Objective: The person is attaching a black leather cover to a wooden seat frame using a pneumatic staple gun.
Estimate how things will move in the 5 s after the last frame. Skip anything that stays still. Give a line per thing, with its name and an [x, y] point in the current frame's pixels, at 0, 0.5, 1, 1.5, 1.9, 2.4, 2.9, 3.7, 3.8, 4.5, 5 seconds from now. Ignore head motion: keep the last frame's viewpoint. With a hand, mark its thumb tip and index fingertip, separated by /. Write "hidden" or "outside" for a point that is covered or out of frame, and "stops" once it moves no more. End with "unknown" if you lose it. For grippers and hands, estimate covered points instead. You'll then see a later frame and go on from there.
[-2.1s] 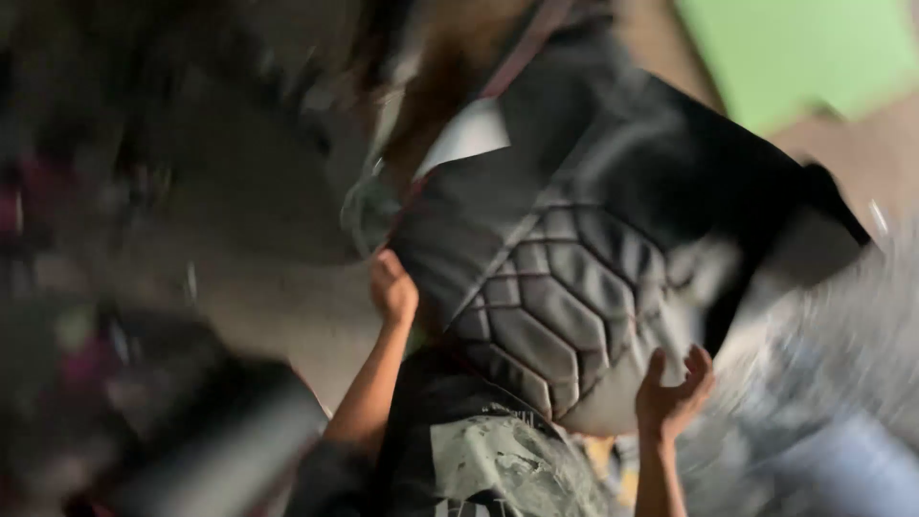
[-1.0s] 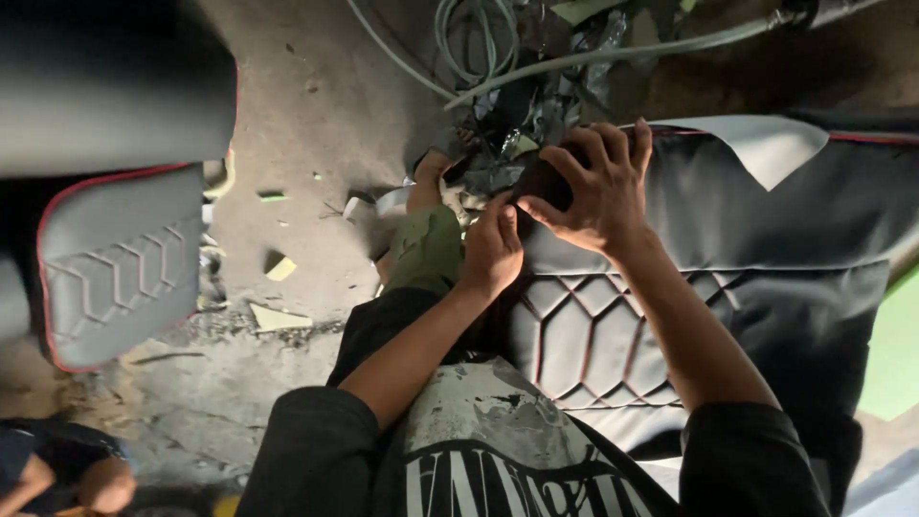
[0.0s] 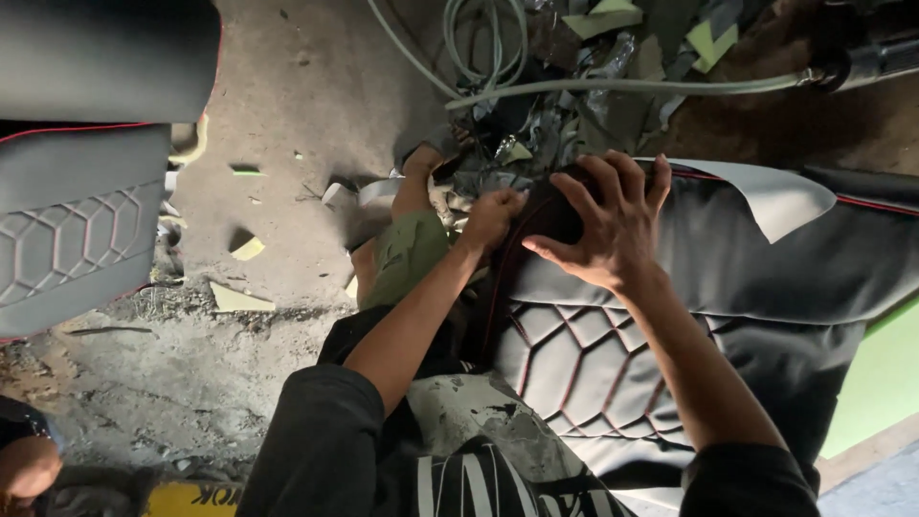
wooden seat with black quilted leather cover: [689, 316] [693, 318] [697, 311] [699, 317] [701, 312] [692, 335] [689, 337] outside outside outside outside
left hand: [525, 201]/[526, 207] [535, 209]/[541, 210] [560, 186]/[570, 188] [554, 202]/[566, 201] [562, 204]/[572, 208] [551, 181]/[554, 199] [579, 183]/[572, 208] outside outside [900, 274]/[904, 273] [875, 199]/[858, 199]
right hand: [526, 246]/[556, 182] [528, 222]/[543, 210] [537, 223]/[554, 184] [533, 243]/[542, 193] [542, 246]/[554, 183] [636, 440]/[650, 447] [592, 470]/[573, 457] unknown

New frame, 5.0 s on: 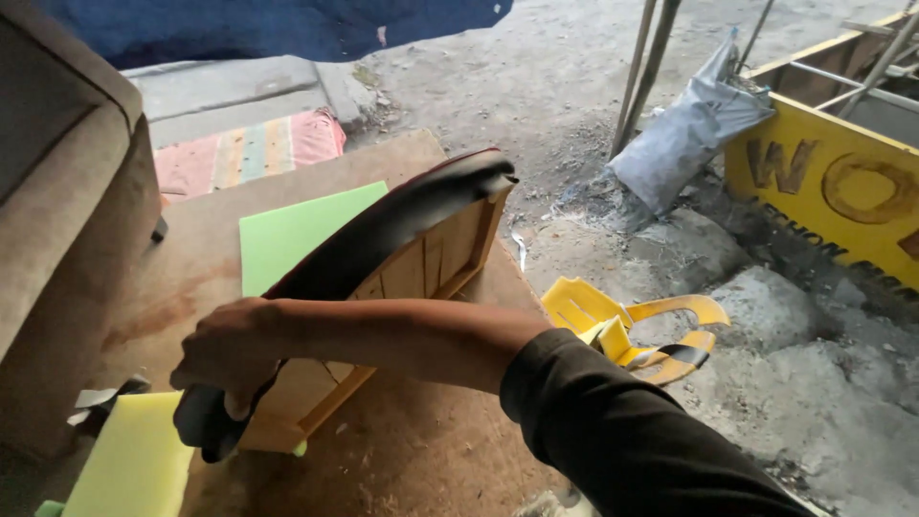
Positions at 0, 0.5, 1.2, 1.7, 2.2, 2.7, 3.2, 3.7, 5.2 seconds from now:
wooden seat with black quilted leather cover: [366, 294] [358, 297] [365, 295] [364, 300] [375, 331] [372, 377] [463, 393] [487, 370] [477, 368]
black pneumatic staple gun: outside outside [279, 473] [291, 456] outside outside outside outside hidden
left hand: [288, 445]/[293, 436] outside [323, 455]/[304, 467] [339, 441]/[332, 449] outside outside outside/[447, 485] [508, 484]/[501, 399] [453, 394]/[466, 321]
right hand: [235, 405]/[204, 376] [229, 394]/[184, 376] [233, 406]/[181, 388] [239, 402]/[166, 371] [272, 464]/[256, 374] [359, 462]/[328, 382] [533, 502]/[468, 406] [609, 376]/[575, 380] [543, 377]/[520, 419]

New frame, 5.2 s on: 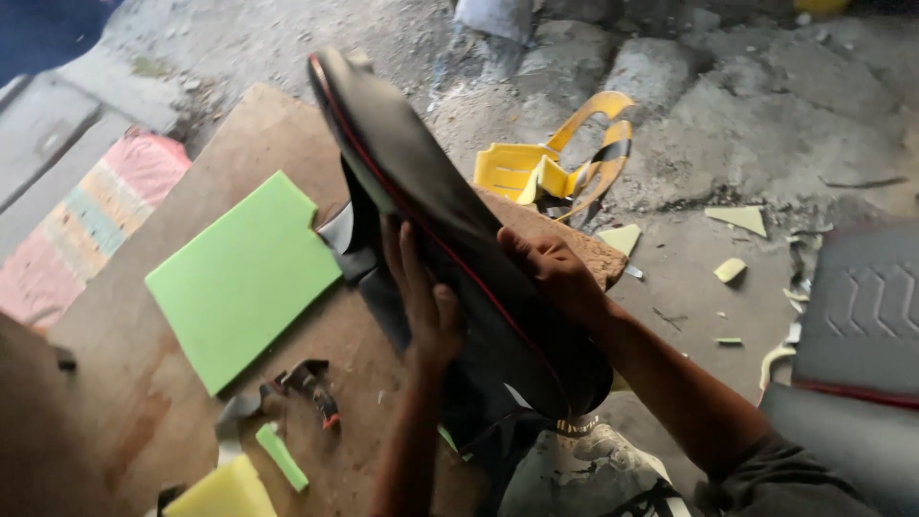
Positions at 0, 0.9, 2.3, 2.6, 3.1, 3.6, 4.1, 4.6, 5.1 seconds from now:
wooden seat with black quilted leather cover: [452, 266] [451, 267] [400, 216] [398, 217] [409, 218] [497, 215] [501, 229] [536, 216] [523, 258]
black pneumatic staple gun: hidden outside [528, 292] [532, 264] [565, 293] outside outside outside outside
left hand: [447, 298]/[416, 233] [441, 498]/[405, 514] [549, 287]/[548, 274] [545, 250]/[525, 268] [589, 265]/[570, 280] [663, 495]/[681, 510] outside [441, 503]/outside [451, 483]/[437, 485]
right hand: [510, 236]/[512, 282] [483, 272]/[506, 283] [416, 302]/[440, 305] [416, 304]/[440, 307] [421, 285]/[457, 263] [550, 168]/[562, 181] [616, 156]/[583, 162] [704, 129]/[682, 125] [665, 230]/[648, 247]

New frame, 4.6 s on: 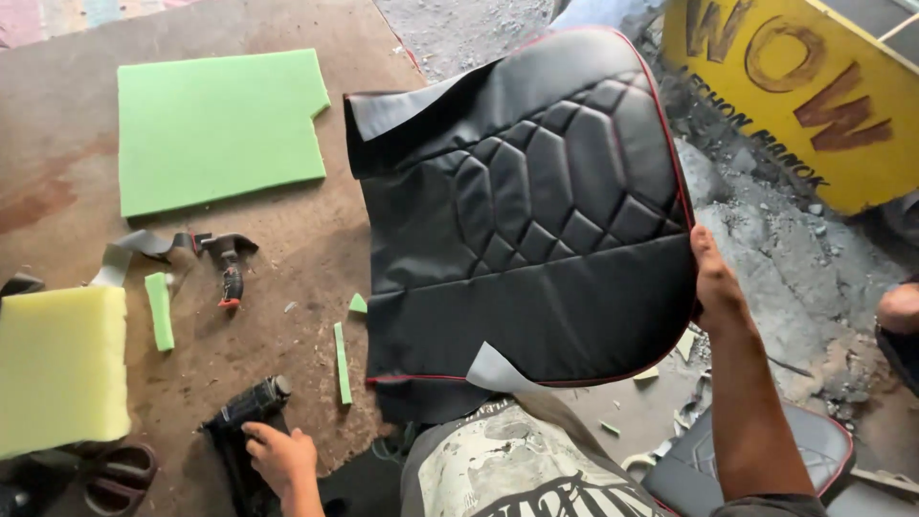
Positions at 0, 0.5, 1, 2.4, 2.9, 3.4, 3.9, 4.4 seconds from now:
wooden seat with black quilted leather cover: [524, 223] [490, 257] [461, 277] [449, 273] [473, 236] [425, 236] [395, 260] [439, 268]
black pneumatic staple gun: [251, 438] [268, 429] stops
left hand: [293, 431]/[242, 431] [313, 416]/[299, 410] [451, 403]/[434, 409] [424, 405]/[431, 415] [475, 401]/[475, 406] [522, 358]/[524, 373] [520, 350]/[527, 371] [541, 374]/[535, 369]
right hand: [701, 228]/[685, 216] [619, 300]/[597, 307] [548, 337]/[553, 345] [585, 191]/[594, 184] [551, 143]/[544, 141] [391, 110]/[392, 111] [398, 366]/[336, 367] [387, 333]/[383, 344]

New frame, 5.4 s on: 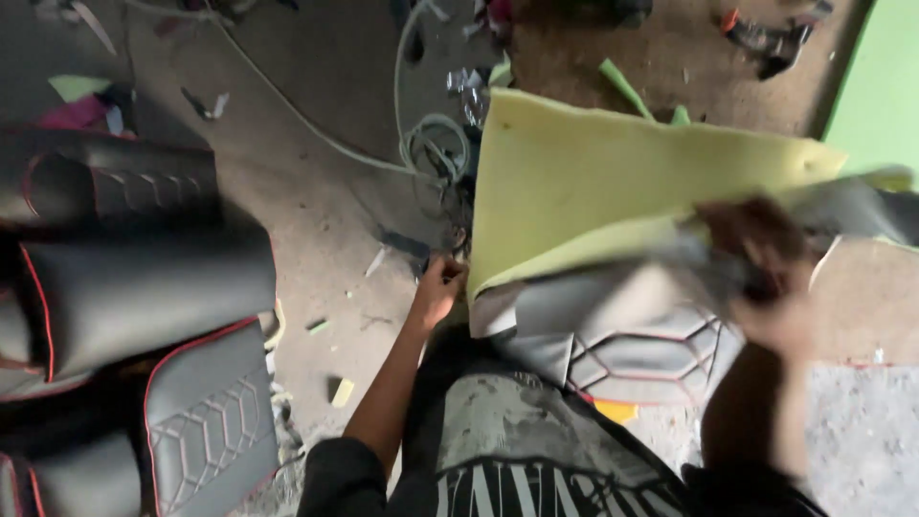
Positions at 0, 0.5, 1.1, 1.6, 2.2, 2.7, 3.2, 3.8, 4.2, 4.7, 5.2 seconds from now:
wooden seat with black quilted leather cover: [646, 258] [672, 215] [663, 205] [661, 215] [652, 211] [647, 217] [649, 238] [647, 234] [655, 226] [649, 217] [654, 199]
left hand: [467, 272]/[464, 271] [494, 200]/[484, 198] [511, 121]/[478, 109] [502, 134]/[494, 124] [504, 122]/[495, 117] [493, 133]/[492, 122] [496, 141]/[493, 121] [485, 140]/[478, 127] [489, 135]/[479, 124] [488, 131]/[481, 130] [481, 117]/[478, 120]
right hand: [721, 276]/[741, 253] [536, 79]/[538, 49] [518, 79]/[525, 84] [518, 124]/[537, 88] [503, 112]/[519, 91] [517, 120]/[521, 117] [514, 136]/[510, 110] [490, 143]/[498, 115] [501, 152]/[495, 120] [498, 137]/[501, 119] [500, 132]/[509, 100]

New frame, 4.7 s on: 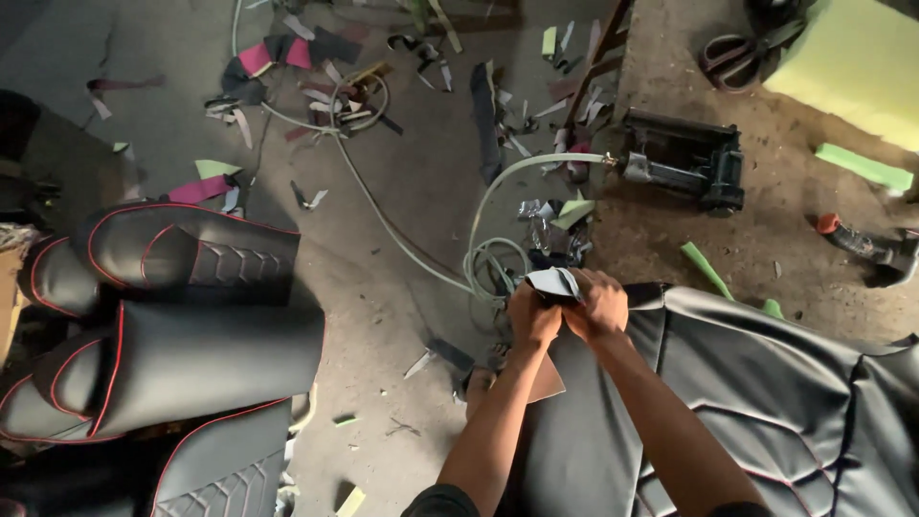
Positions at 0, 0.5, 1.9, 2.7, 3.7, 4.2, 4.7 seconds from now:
wooden seat with black quilted leather cover: [725, 424] [733, 419] [706, 413] [700, 398] [698, 339] [658, 275] [641, 260]
black pneumatic staple gun: [682, 161] [682, 161] hidden hidden [663, 133] [486, 265] [508, 324]
left hand: [552, 291]/[546, 287] [548, 282]/[544, 282] [558, 296]/[566, 300] [569, 304]/[586, 311] [683, 185]/[714, 131] [470, 276]/[461, 271] [484, 326]/[481, 328]
right hand: [562, 299]/[567, 282] [566, 313]/[580, 287] [551, 293]/[555, 275] [552, 278]/[568, 296] [553, 271]/[566, 277] [560, 272]/[561, 275] [564, 270]/[561, 275]

